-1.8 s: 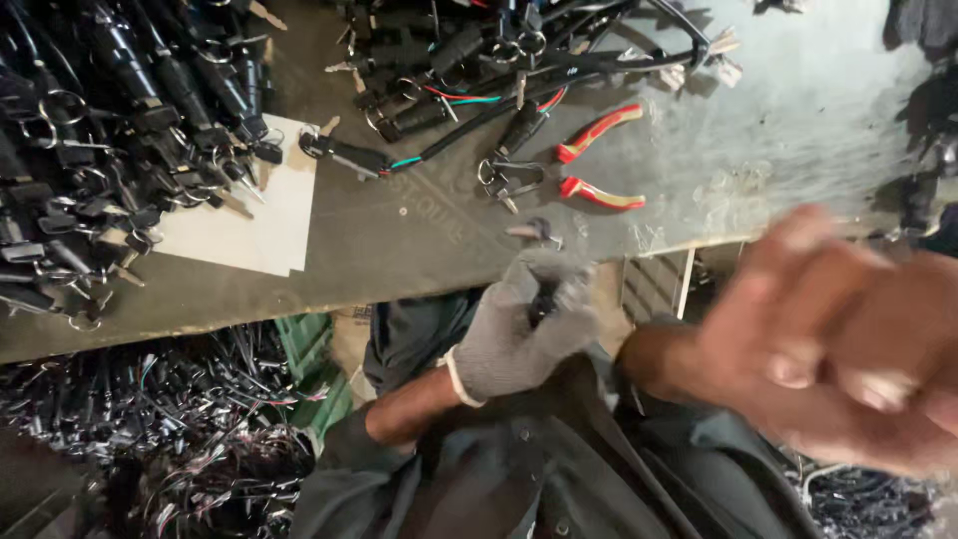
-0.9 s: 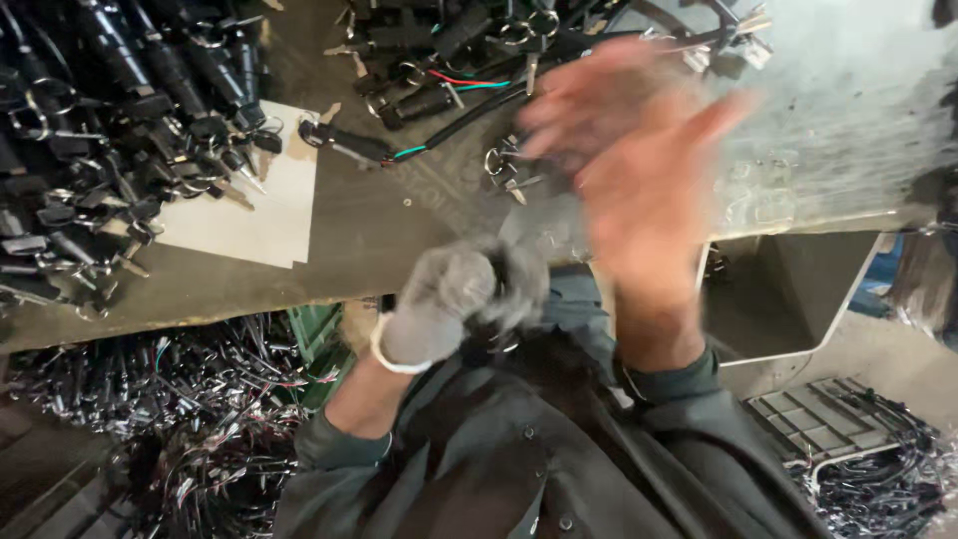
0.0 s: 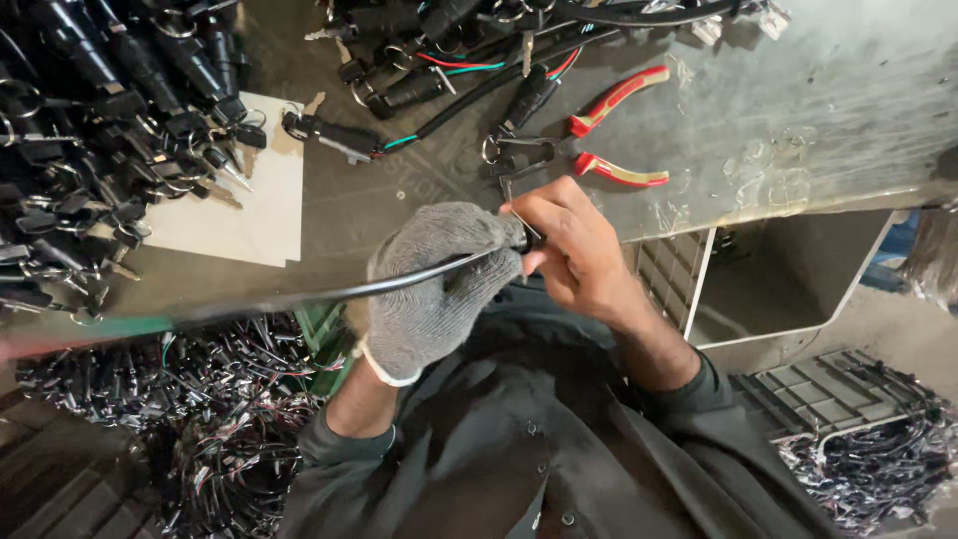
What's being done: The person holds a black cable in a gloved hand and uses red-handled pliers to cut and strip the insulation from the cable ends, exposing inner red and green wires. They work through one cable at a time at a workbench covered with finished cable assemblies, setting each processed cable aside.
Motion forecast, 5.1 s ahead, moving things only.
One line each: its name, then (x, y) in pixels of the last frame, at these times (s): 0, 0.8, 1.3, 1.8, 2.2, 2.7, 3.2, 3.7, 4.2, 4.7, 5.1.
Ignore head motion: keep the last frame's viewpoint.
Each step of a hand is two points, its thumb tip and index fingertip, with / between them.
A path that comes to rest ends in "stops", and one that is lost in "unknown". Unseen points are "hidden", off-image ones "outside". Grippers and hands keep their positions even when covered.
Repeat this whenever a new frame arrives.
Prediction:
red and yellow pliers: (587, 144) (587, 144) (587, 144) (587, 144) (599, 140) (565, 216) (548, 233) (554, 237) (543, 252) (559, 245) (579, 191)
black cable with key switch: (397, 280) (403, 188) (408, 222) (470, 140) (492, 131) (582, 190) (564, 182) (575, 173) (585, 158) (636, 213) (376, 209)
left hand: (517, 265)/(501, 243) (503, 245)/(495, 205) (517, 285)/(529, 226) (521, 229)/(534, 196) (476, 218)/(490, 191) (486, 277)/(496, 219) (474, 283)/(484, 197) (513, 273)/(471, 206) (496, 258)/(484, 196) (519, 307)/(531, 222) (412, 236)/(343, 165)
right hand: (514, 256)/(514, 207) (522, 236)/(511, 206) (509, 267)/(492, 243) (542, 231)/(539, 188) (557, 196)/(603, 111) (532, 225)/(547, 200) (495, 232)/(547, 205) (507, 228)/(544, 210) (510, 254)/(532, 214) (497, 250)/(531, 219) (546, 182)/(587, 170)

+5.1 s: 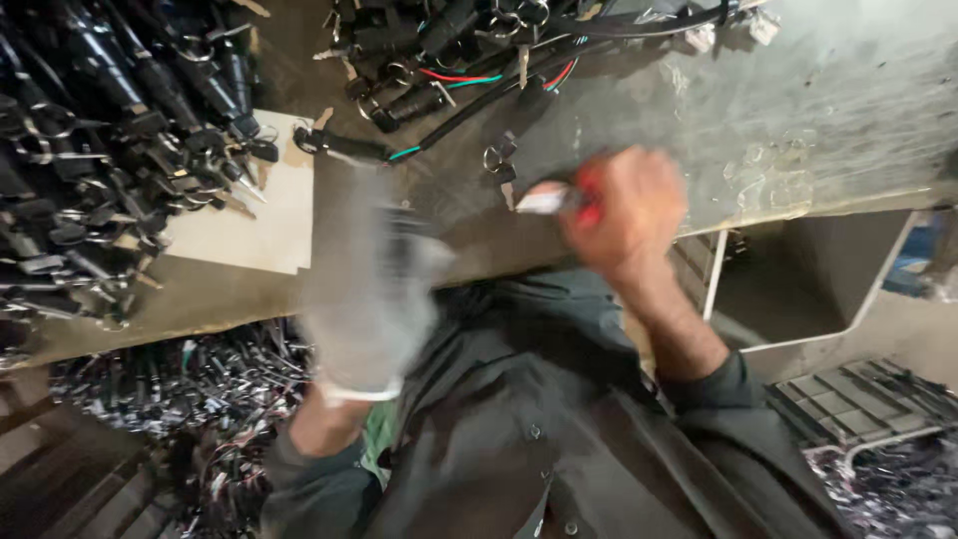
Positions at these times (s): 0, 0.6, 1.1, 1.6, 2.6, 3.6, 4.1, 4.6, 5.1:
red and yellow pliers: (581, 198) (611, 145) (630, 155) stops
black cable with key switch: (454, 123) (419, 116) (576, 262) (458, 330) (569, 306) (433, 90) stops
left hand: (416, 243)/(350, 176) (379, 176)/(353, 158) (508, 320)/(528, 296) (453, 276)/(460, 247) (522, 312)/(523, 284) (447, 193)/(463, 171) stops
right hand: (548, 190)/(588, 177) (565, 155)/(634, 128) (606, 278)/(552, 281) (479, 360)/(491, 343) (861, 302)/(773, 268) outside unknown

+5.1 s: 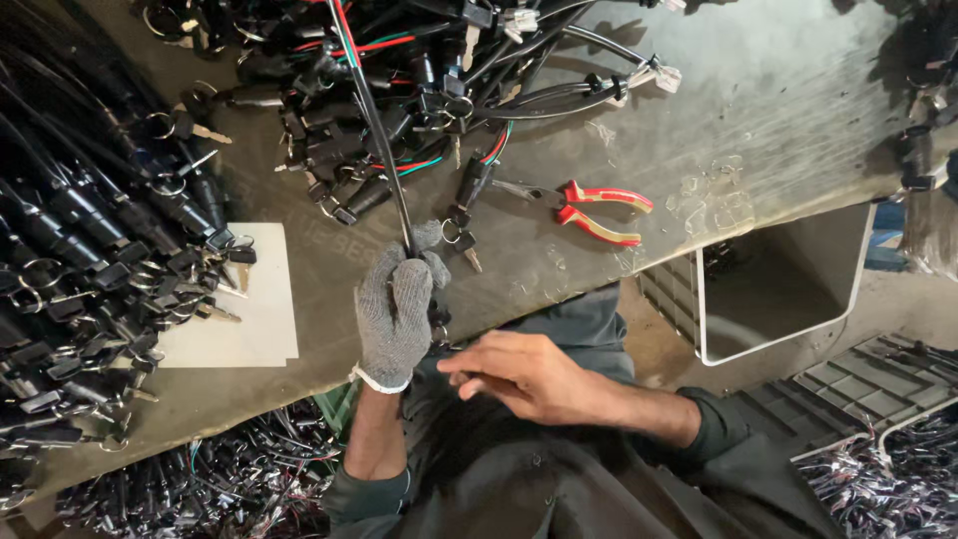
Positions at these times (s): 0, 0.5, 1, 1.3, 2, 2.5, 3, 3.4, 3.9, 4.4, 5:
black cable with key switch: (392, 180) (394, 181) (394, 186) (394, 186) (393, 182) (396, 185) (395, 180) (396, 182) (388, 185) (384, 186) (356, 281)
left hand: (420, 265)/(428, 241) (420, 266)/(429, 241) (420, 266)/(428, 241) (422, 266)/(429, 244) (423, 266)/(430, 241) (422, 264)/(431, 240) (423, 266)/(430, 240) (425, 267)/(431, 244) (415, 266)/(427, 242) (413, 270)/(421, 243) (417, 344)/(430, 296)
right hand: (480, 386)/(446, 368) (498, 345)/(478, 330) (497, 341)/(485, 326) (497, 335)/(484, 315) (505, 327)/(494, 305) (511, 305)/(502, 292) (516, 299)/(503, 284) (532, 305)/(511, 283) (578, 504)/(557, 498) outside/(579, 505) (503, 360)/(478, 298)

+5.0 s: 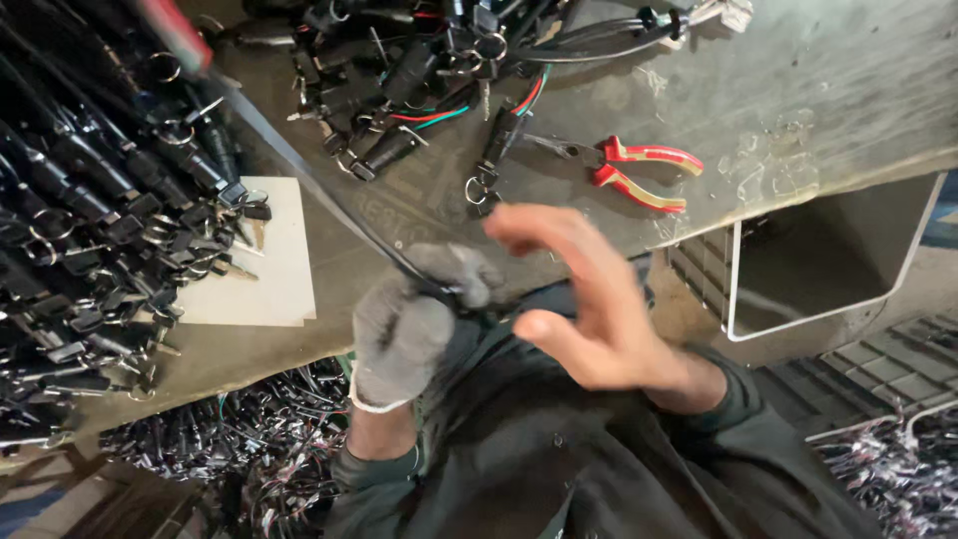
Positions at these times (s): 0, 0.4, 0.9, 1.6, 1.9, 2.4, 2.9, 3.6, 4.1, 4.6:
red and yellow pliers: (617, 165) (617, 165) (617, 165) (617, 165) (617, 165) (617, 165) (640, 170) (570, 254) (562, 260) (566, 270)
black cable with key switch: (374, 243) (412, 289) (397, 280) (387, 265) (420, 391) (430, 173) (526, 182) (585, 211) (572, 211) (582, 207)
left hand: (437, 311)/(451, 260) (497, 288)/(473, 256) (516, 282)/(481, 259) (508, 296)/(512, 244) (515, 377)/(520, 335) (529, 274)/(530, 228) (495, 273)/(502, 245) (528, 318)/(503, 214) (519, 287)/(481, 242) (523, 295)/(504, 234)
right hand: (530, 334)/(504, 265) (520, 292)/(506, 238) (545, 268)/(509, 230) (512, 276)/(490, 265) (527, 351)/(506, 345) (550, 280)/(549, 210) (590, 209)/(626, 166) (513, 253)/(562, 224) (509, 250)/(550, 232) (543, 262)/(550, 235)

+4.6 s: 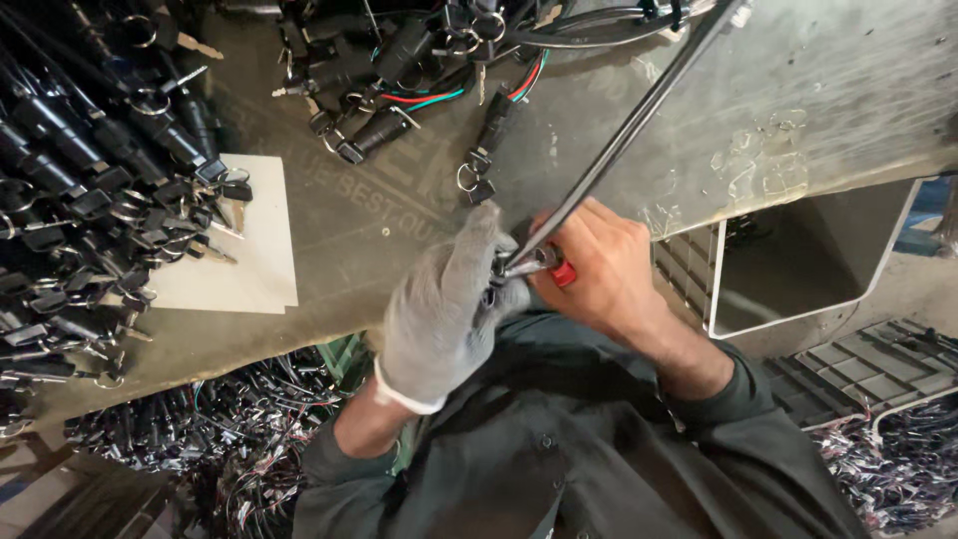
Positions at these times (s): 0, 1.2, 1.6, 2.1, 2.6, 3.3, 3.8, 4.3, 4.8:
red and yellow pliers: (557, 262) (567, 260) (536, 266) (534, 252) (527, 254) (541, 248) (565, 161) stops
black cable with key switch: (576, 198) (591, 182) (573, 168) (560, 175) (624, 238) (581, 175) (103, 176) hidden hidden
left hand: (513, 287)/(497, 223) (519, 271)/(497, 219) (479, 258)/(471, 218) (476, 257)/(459, 219) (523, 340)/(531, 234) (505, 282)/(477, 201) (268, 188)/(162, 118) (309, 232)/(211, 194) (491, 288)/(489, 257)
right hand: (533, 254)/(542, 227) (540, 243)/(560, 232) (517, 268)/(521, 229) (523, 259)/(517, 214) (479, 255)/(515, 233) (511, 238)/(531, 218) unknown

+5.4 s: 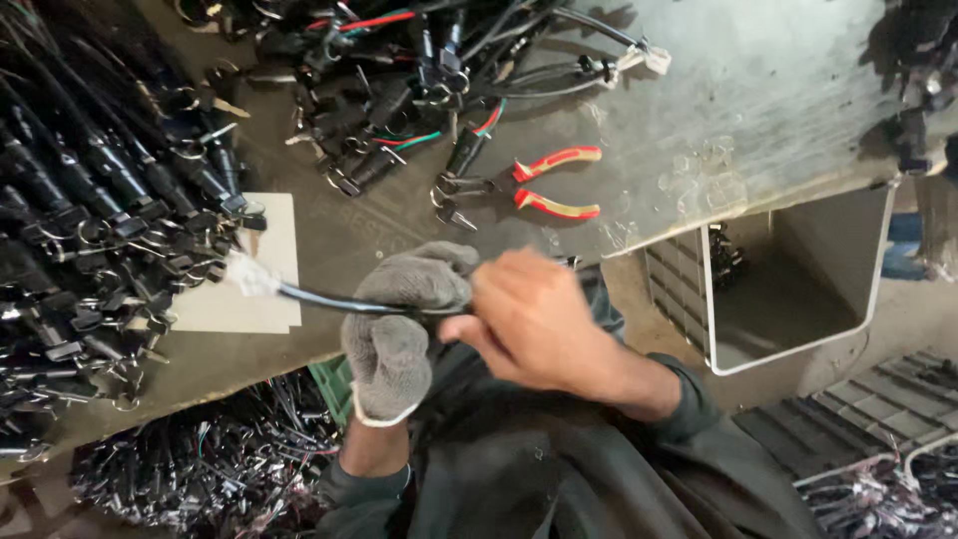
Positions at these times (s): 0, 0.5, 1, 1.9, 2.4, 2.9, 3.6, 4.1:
red and yellow pliers: (530, 184) (530, 184) (530, 184) (530, 184) (530, 184) (530, 184) (530, 184) (561, 192)
black cable with key switch: (404, 310) (545, 326) (422, 241) (389, 269) (379, 269) (380, 261) (412, 203) (440, 193)
left hand: (385, 335)/(419, 299) (561, 372)/(545, 323) (441, 272)/(451, 251) (483, 279)/(453, 243) (467, 283)/(449, 246) (497, 304)/(493, 258) (472, 263)/(476, 227) (434, 272)/(449, 251)
right hand: (449, 334)/(489, 301) (840, 339)/(723, 407) (519, 206)/(519, 176) (494, 277)/(487, 240) (486, 267)/(471, 240) (491, 285)/(471, 280) (516, 248)/(503, 218) (527, 236)/(553, 189)

